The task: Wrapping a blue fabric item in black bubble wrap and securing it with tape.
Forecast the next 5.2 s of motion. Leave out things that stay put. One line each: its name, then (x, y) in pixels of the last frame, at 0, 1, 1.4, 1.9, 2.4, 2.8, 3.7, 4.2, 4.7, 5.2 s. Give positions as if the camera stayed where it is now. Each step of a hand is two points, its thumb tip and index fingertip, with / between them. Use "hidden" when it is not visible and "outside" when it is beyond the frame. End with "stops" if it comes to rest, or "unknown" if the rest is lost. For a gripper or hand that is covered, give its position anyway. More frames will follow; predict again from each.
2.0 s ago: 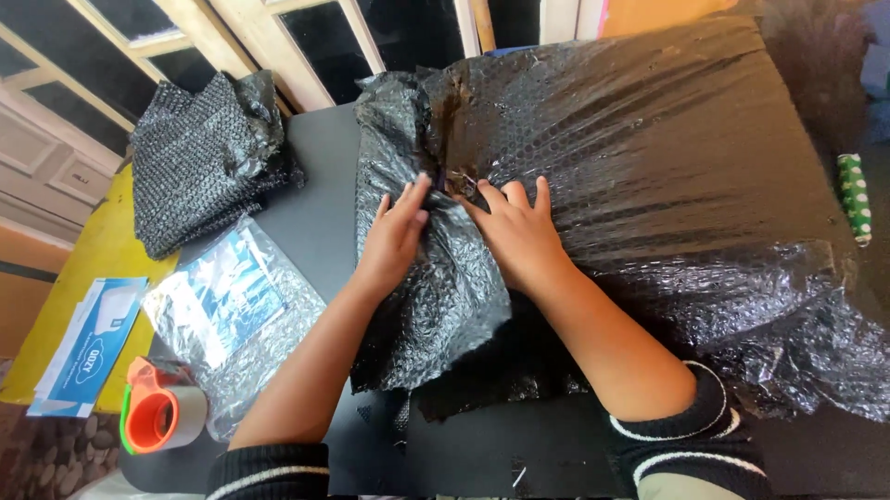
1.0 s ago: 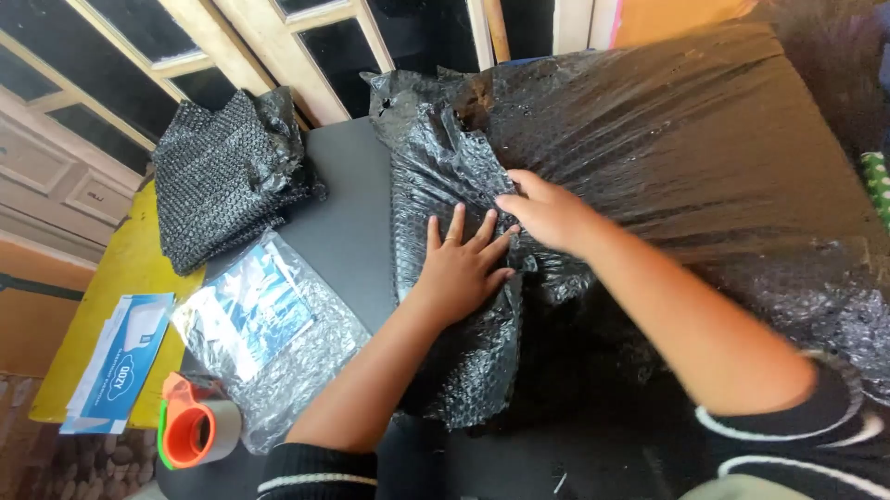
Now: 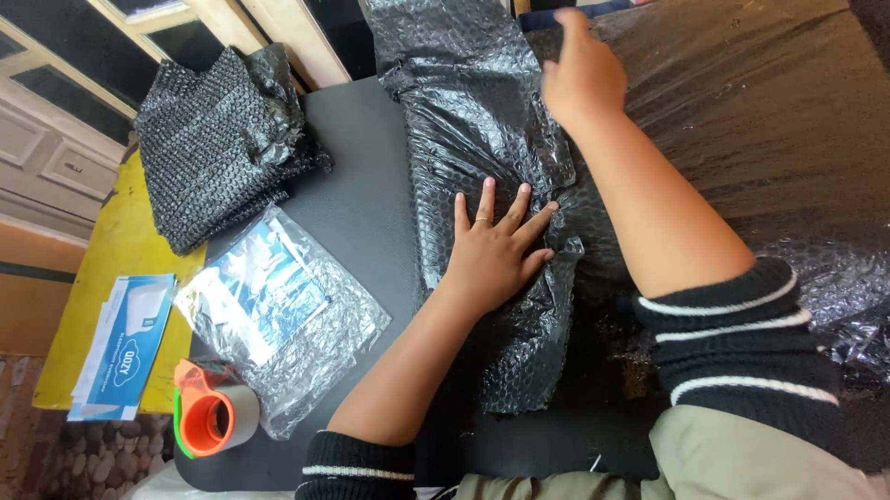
blue fabric item in black bubble wrap: (647, 181) (658, 190) (656, 196) (656, 190) (652, 178) (654, 179) (646, 186) (647, 185) (637, 196) (629, 172)
left hand: (551, 253)/(552, 204) (568, 378)/(561, 267) (482, 282)/(462, 220) (479, 218)/(460, 162) (489, 273)/(471, 174) (479, 220)/(502, 186) (541, 294)/(460, 159) (526, 229)/(513, 167) (537, 236)/(524, 176) (545, 243)/(528, 176)
right hand: (552, 68)/(555, 21) (476, 192)/(503, 92) (473, 187)/(497, 100) (594, 260)/(577, 172) (531, 214)/(533, 135) (528, 229)/(527, 148) (514, 230)/(520, 146) (514, 235)/(509, 165) (496, 118)/(520, 99) (508, 44)/(506, 15)

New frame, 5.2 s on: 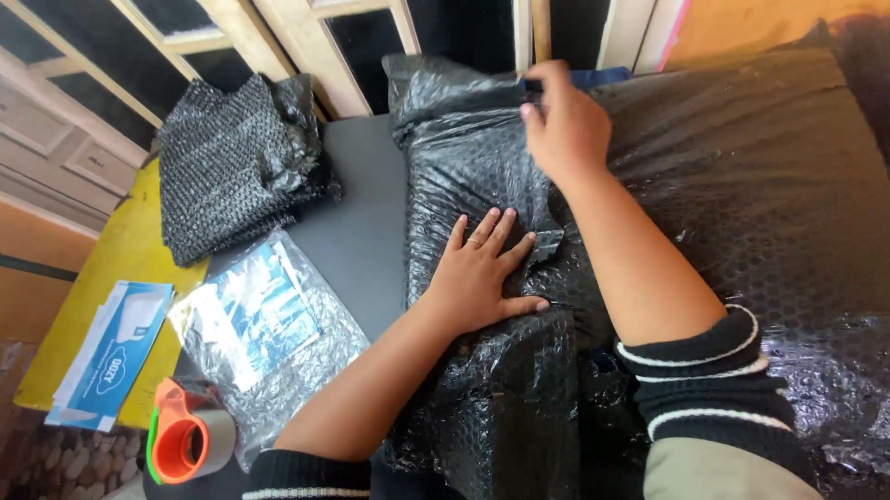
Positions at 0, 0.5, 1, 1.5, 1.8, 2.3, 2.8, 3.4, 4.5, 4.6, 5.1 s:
blue fabric item in black bubble wrap: (633, 250) (632, 253) (625, 249) (630, 241) (616, 243) (626, 259) (640, 275) stops
orange tape dispenser: (191, 435) (191, 435) (191, 435) (191, 435) (191, 435) (191, 435) (184, 435) (405, 419) (555, 352) (559, 350) (555, 301)
left hand: (544, 305)/(533, 234) (544, 306)/(532, 236) (395, 130)/(389, 130) (411, 103)/(405, 111) (483, 335)/(457, 235) (465, 370)/(445, 266) (217, 437)/(156, 437) outside/(363, 373) (551, 419)/(537, 286) (555, 413)/(535, 281) (565, 317)/(536, 311)
right hand: (525, 108)/(525, 82) (484, 144)/(482, 124) (473, 183)/(494, 134) (479, 182)/(500, 133) (475, 179)/(495, 128) (593, 329)/(578, 259) (680, 425)/(666, 292) (781, 485)/(780, 394) (618, 344)/(658, 339) (620, 338)/(653, 350) (655, 288)/(671, 310)

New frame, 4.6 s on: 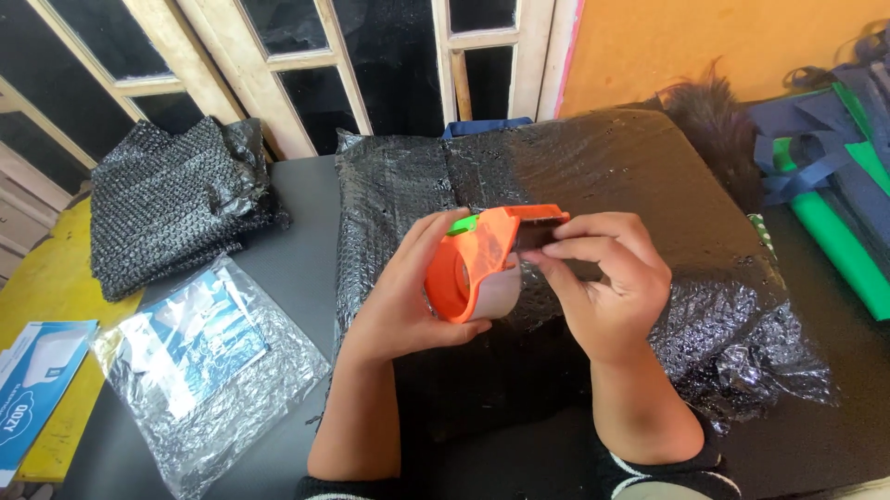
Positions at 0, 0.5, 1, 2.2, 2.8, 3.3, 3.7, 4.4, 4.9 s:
blue fabric item in black bubble wrap: (556, 267) (556, 267) (556, 267) (556, 267) (556, 267) (556, 267) (556, 267) (550, 247) (552, 249)
orange tape dispenser: (487, 262) (483, 242) (511, 266) (487, 375) outside (191, 375) (193, 386) stops
strip of clear tape: hidden hidden hidden (580, 300) (569, 236) (598, 140) (512, 167) (506, 190) (494, 197)
left hand: (490, 322)/(465, 215) (493, 265)/(471, 267) (514, 297)/(491, 281) (494, 448)/(443, 416) outside/(126, 437) (228, 381)/(191, 392) (406, 294)/(404, 263) (411, 256)/(411, 252) (466, 295)/(455, 216)
right hand: (528, 248)/(550, 250) (551, 218)/(563, 234) (551, 245)/(585, 260) (590, 255)/(628, 260) (607, 202)/(638, 212) (602, 233)/(627, 161) (534, 271)/(530, 185) (491, 274)/(503, 204) (483, 279)/(496, 212)

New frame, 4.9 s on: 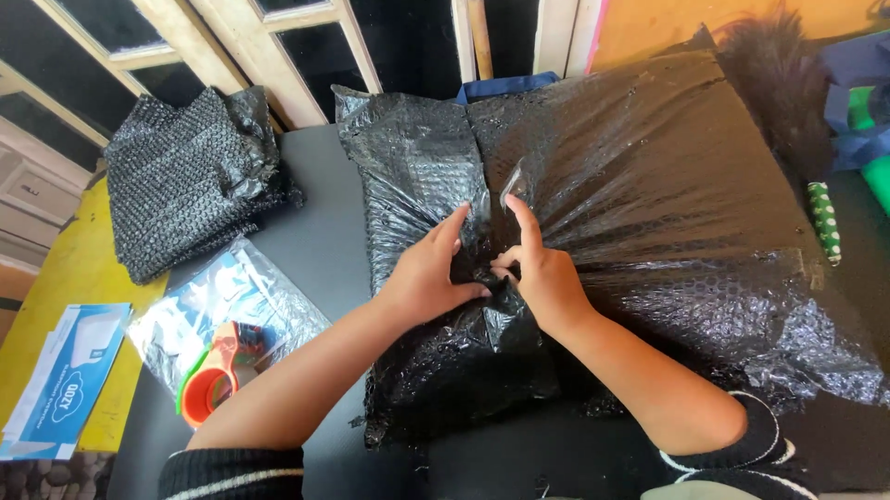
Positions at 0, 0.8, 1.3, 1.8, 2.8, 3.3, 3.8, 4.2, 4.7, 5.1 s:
strip of clear tape: (513, 182) (516, 184) (520, 176) (476, 188) (408, 206) (472, 198) (474, 196) (487, 197) (478, 196) (490, 198)
left hand: (482, 291)/(469, 206) (476, 233)/(474, 220) (490, 248)/(492, 249) (485, 252)/(488, 252) (483, 254)/(494, 251) (483, 255)/(495, 249) (485, 262)/(499, 253) (487, 259)/(493, 250) (483, 260)/(486, 252) (482, 260)/(485, 252)
right hand: (501, 271)/(514, 200) (524, 252)/(514, 199) (520, 255)/(515, 196) (500, 264)/(478, 203) (468, 171)/(473, 160) (507, 187)/(515, 184) (490, 188)/(486, 180) (482, 215)/(477, 184) (471, 223)/(458, 200) (469, 220)/(466, 185)

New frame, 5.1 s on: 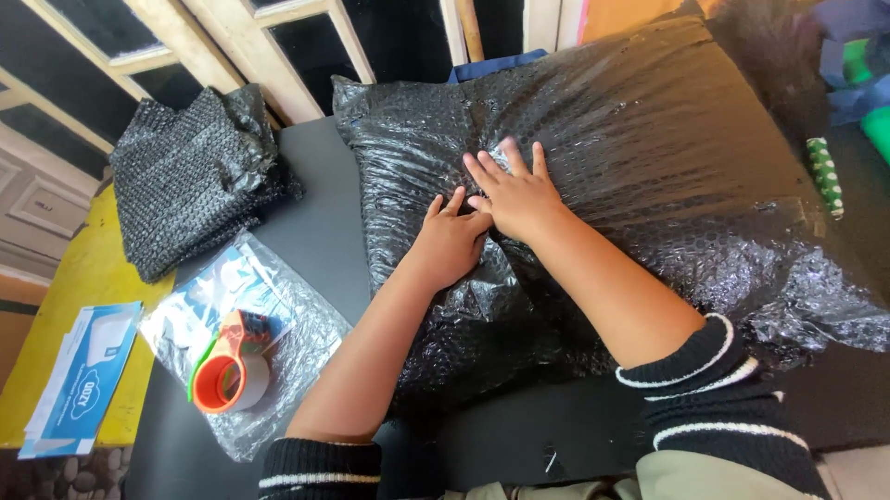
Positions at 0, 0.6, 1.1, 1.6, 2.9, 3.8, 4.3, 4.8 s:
blue fabric item in black bubble wrap: (577, 197) (585, 191) (581, 198) (578, 209) (574, 182) (567, 174) (563, 177) (561, 181)
strip of clear tape: (484, 161) (489, 154) (506, 180) stops
left hand: (484, 237)/(487, 229) (479, 241)/(487, 227) (490, 228)/(487, 218) (473, 232)/(487, 222) (468, 303)/(406, 247) (376, 334)/(367, 330) (386, 339)/(353, 305) (288, 364)/(225, 347)
right hand: (470, 198)/(465, 163) (474, 196)/(488, 154) (536, 124)/(543, 97) (523, 204)/(501, 171) (557, 256)/(537, 231) (501, 300)/(491, 288) (504, 295)/(489, 277) (631, 269)/(620, 264)

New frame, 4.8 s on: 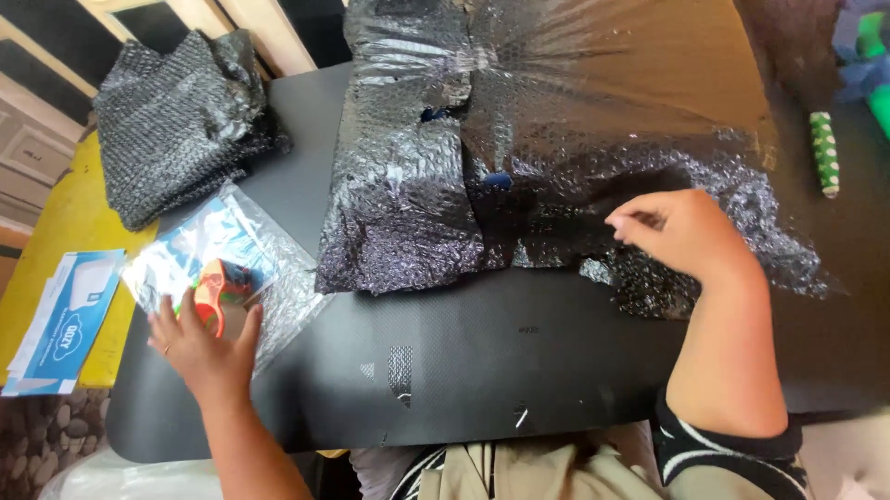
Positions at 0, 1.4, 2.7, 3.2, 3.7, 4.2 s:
orange tape dispenser: (220, 301) (209, 310) (209, 310) (209, 310) (213, 310) (334, 330)
left hand: (265, 310)/(201, 289) (493, 234)/(492, 230) (500, 250)/(501, 250) (489, 265)/(484, 257) (256, 329)/(172, 302) (340, 365)/(306, 321)
right hand: (614, 226)/(604, 221) (562, 253)/(555, 249) (543, 247)/(544, 222) (554, 263)/(546, 247) (589, 247)/(575, 230) (591, 275)/(587, 265)

